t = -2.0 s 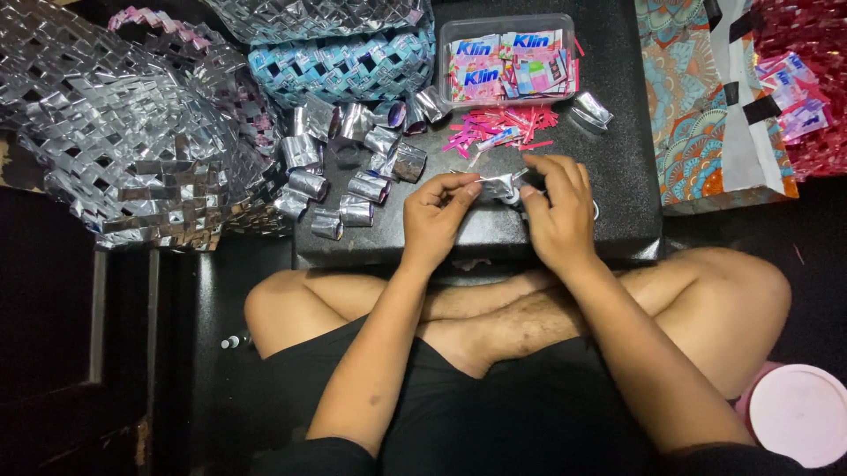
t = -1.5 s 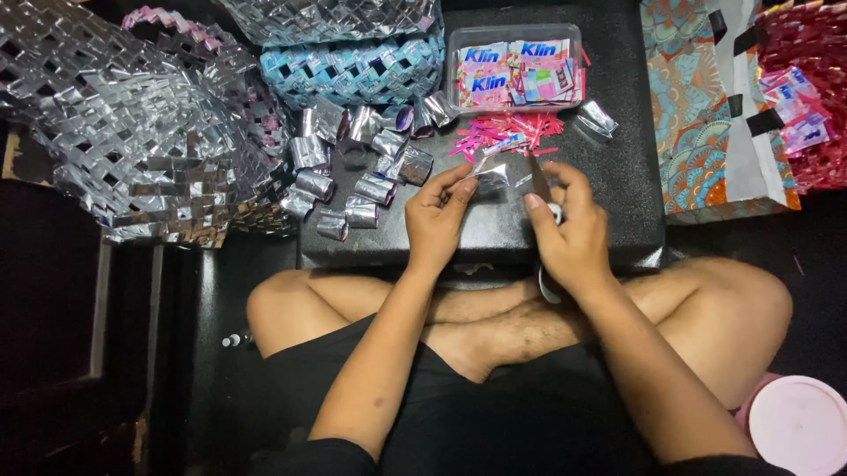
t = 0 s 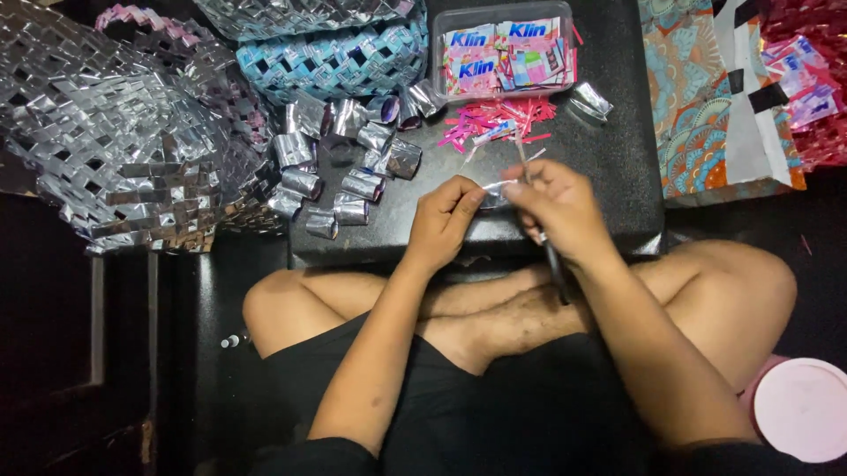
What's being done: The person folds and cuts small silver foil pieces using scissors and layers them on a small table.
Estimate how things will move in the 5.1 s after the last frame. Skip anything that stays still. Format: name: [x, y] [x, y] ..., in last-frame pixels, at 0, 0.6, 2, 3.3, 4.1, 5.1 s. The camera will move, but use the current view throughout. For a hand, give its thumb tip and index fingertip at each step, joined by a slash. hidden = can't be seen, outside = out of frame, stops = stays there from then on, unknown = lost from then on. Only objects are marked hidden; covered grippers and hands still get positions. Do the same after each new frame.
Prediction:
scissors with black and white handles: [540, 222] [512, 239] [521, 231] [573, 185] [581, 187] [581, 187]
small silver foil piece: [495, 192] [467, 197] [475, 174] [488, 176] [490, 187] [493, 196]
left hand: [480, 189]/[481, 207] [456, 182]/[444, 181] [475, 186]/[474, 181] [471, 192]/[473, 179] [492, 200]/[484, 200] [491, 203]/[484, 200]
right hand: [511, 188]/[512, 174] [491, 200]/[486, 189] [514, 184]/[499, 181] [549, 176]/[552, 137] [507, 193]/[512, 173] [503, 194]/[498, 184]

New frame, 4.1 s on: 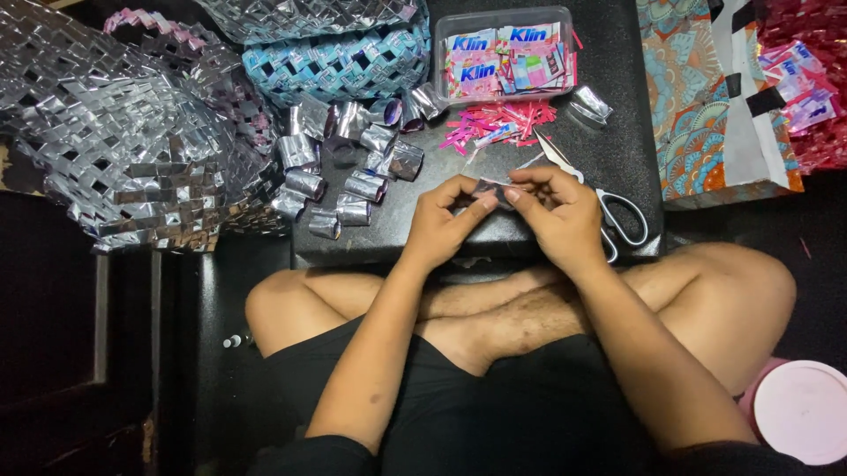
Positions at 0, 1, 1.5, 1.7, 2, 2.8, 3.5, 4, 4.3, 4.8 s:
small silver foil piece: [494, 189] [496, 198] [501, 198] [499, 194] [497, 192] [497, 228] [492, 236] [492, 232] [492, 226] [497, 210]
left hand: [496, 202]/[488, 202] [495, 205]/[488, 202] [499, 210]/[493, 203] [497, 210]/[495, 201] [479, 193]/[494, 191] [480, 220]/[486, 220] [470, 242]/[476, 237] [471, 244]/[478, 238] [474, 246]/[479, 236] [486, 243]/[488, 227]
right hand: [511, 195]/[516, 176] [507, 195]/[502, 186] [498, 203]/[502, 198] [499, 204]/[503, 203] [497, 205]/[500, 206] [512, 208]/[515, 232] [514, 247]/[508, 234] [499, 244]/[510, 227] [498, 237]/[506, 224] [516, 195]/[500, 177]

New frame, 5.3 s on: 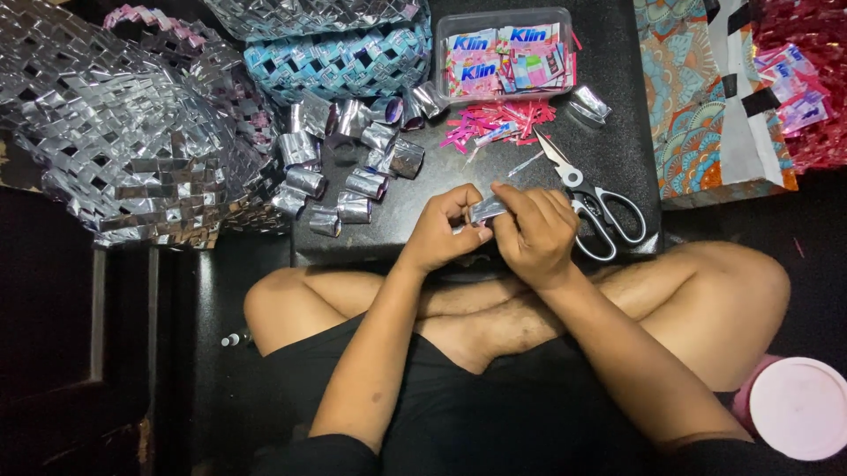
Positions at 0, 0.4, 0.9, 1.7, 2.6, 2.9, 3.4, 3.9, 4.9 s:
small silver foil piece: [487, 209] [484, 210] [501, 200] [493, 213] [484, 208] [489, 208] [491, 218] [504, 245] [487, 307]
left hand: [491, 233]/[481, 221] [484, 226]/[477, 227] [485, 202]/[490, 194] [484, 230]/[482, 229] [470, 218]/[468, 211] [490, 226]/[477, 215] [490, 240]/[477, 219] [492, 261]/[483, 258] [484, 328]/[467, 329]
right hand: [507, 198]/[492, 186] [501, 199]/[490, 192] [517, 194]/[511, 177] [513, 200]/[498, 177] [504, 202]/[489, 200] [509, 202]/[497, 201] [513, 210]/[501, 207] [520, 234]/[506, 234] [488, 307]/[491, 278]

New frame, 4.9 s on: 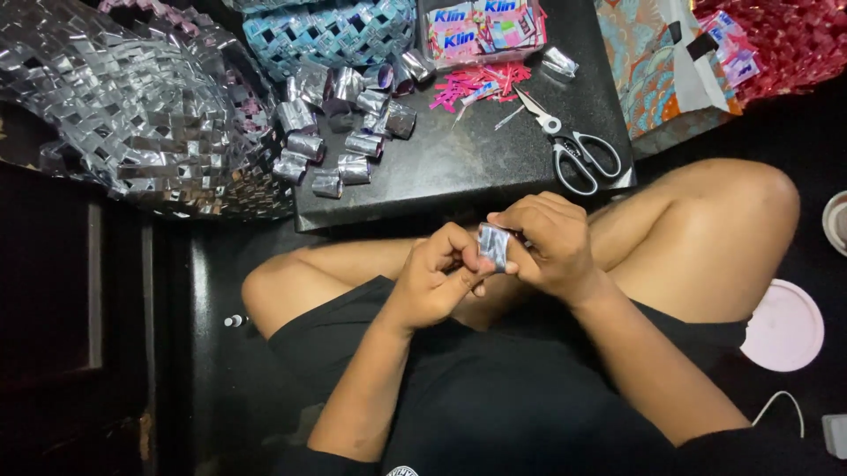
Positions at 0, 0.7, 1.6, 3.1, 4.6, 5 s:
small silver foil piece: [494, 246] [500, 210] [485, 215] [484, 186] [480, 188] [471, 187]
left hand: [492, 267]/[476, 271] [503, 235]/[472, 203] [487, 244]/[462, 224] [472, 201]/[464, 180] [469, 189]/[455, 193] [452, 183]/[433, 173]
right hand: [496, 240]/[495, 221] [513, 188]/[516, 197] [492, 196]/[504, 201] [501, 188]/[512, 167] [492, 191]/[493, 169] [491, 187]/[495, 163]

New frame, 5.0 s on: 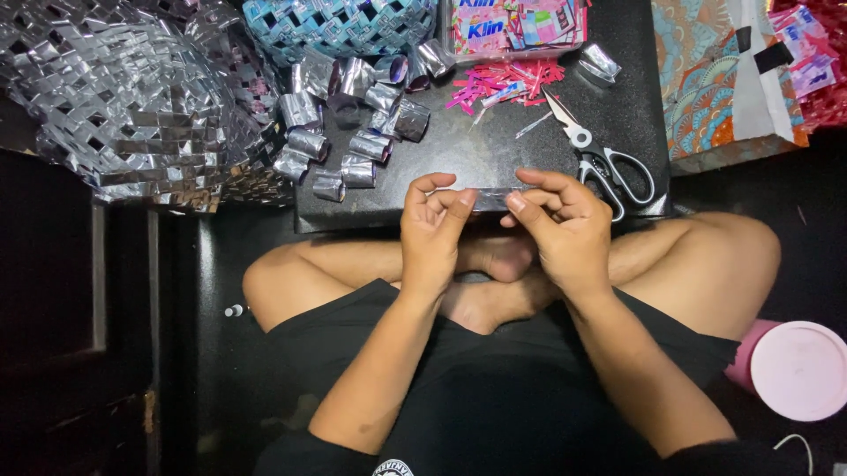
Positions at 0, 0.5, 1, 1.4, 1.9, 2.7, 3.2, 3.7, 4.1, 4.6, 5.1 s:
scissors with black and white handles: [590, 147] [590, 147] [590, 147] [590, 147] [590, 147] [590, 147] [590, 147] [590, 147] [560, 209] [528, 254] [532, 243]
small silver foil piece: [491, 200] [496, 200] [499, 209] [501, 206] [500, 212] [494, 212] [497, 211] [499, 203] [482, 184] [483, 193] [490, 210]
left hand: [471, 194]/[450, 180] [486, 208]/[470, 184] [488, 213]/[482, 204] [494, 216]/[479, 200] [496, 224]/[490, 207] [478, 217]/[480, 209] [482, 221]/[485, 219] [481, 214]/[484, 209] [466, 198]/[467, 192] [468, 204]/[470, 196] [479, 215]/[481, 211]
right hand: [514, 202]/[520, 176] [512, 210]/[528, 178] [507, 214]/[513, 208] [514, 214]/[517, 196] [509, 224]/[514, 207] [509, 208]/[513, 206] [514, 204]/[512, 215] [543, 155]/[589, 112] [555, 179]/[564, 128] [512, 205]/[495, 169] [504, 209]/[511, 205]

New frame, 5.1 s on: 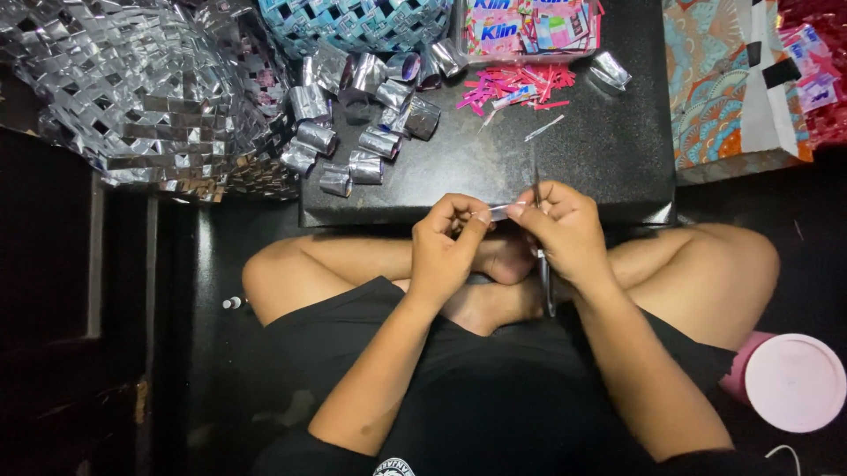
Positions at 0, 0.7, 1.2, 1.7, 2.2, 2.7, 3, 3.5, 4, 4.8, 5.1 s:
scissors with black and white handles: [540, 245] [534, 254] [635, 215] [596, 151] [605, 158] stops
small silver foil piece: [499, 210] [492, 205] [506, 217] [506, 215] [496, 220] [502, 231] [508, 253] [508, 270] [509, 289] [530, 283] [543, 277]
left hand: [488, 215]/[490, 211] [483, 210]/[487, 201] [488, 233]/[465, 239] [502, 230]/[498, 215] [501, 229]/[496, 206] [499, 234]/[497, 224] [490, 248]/[491, 261] [484, 260]/[490, 265] [484, 275]/[490, 281] [516, 308]/[513, 308] [528, 307]/[529, 303]
right hand: [513, 210]/[519, 206] [518, 244]/[507, 192] [648, 151]/[629, 122] [575, 151]/[585, 110] [519, 225]/[518, 208] [516, 238]/[516, 238] [519, 245]/[528, 264] [539, 270]/[527, 273] [530, 300]/[524, 291] [529, 272]/[526, 258] [543, 256]/[537, 240]

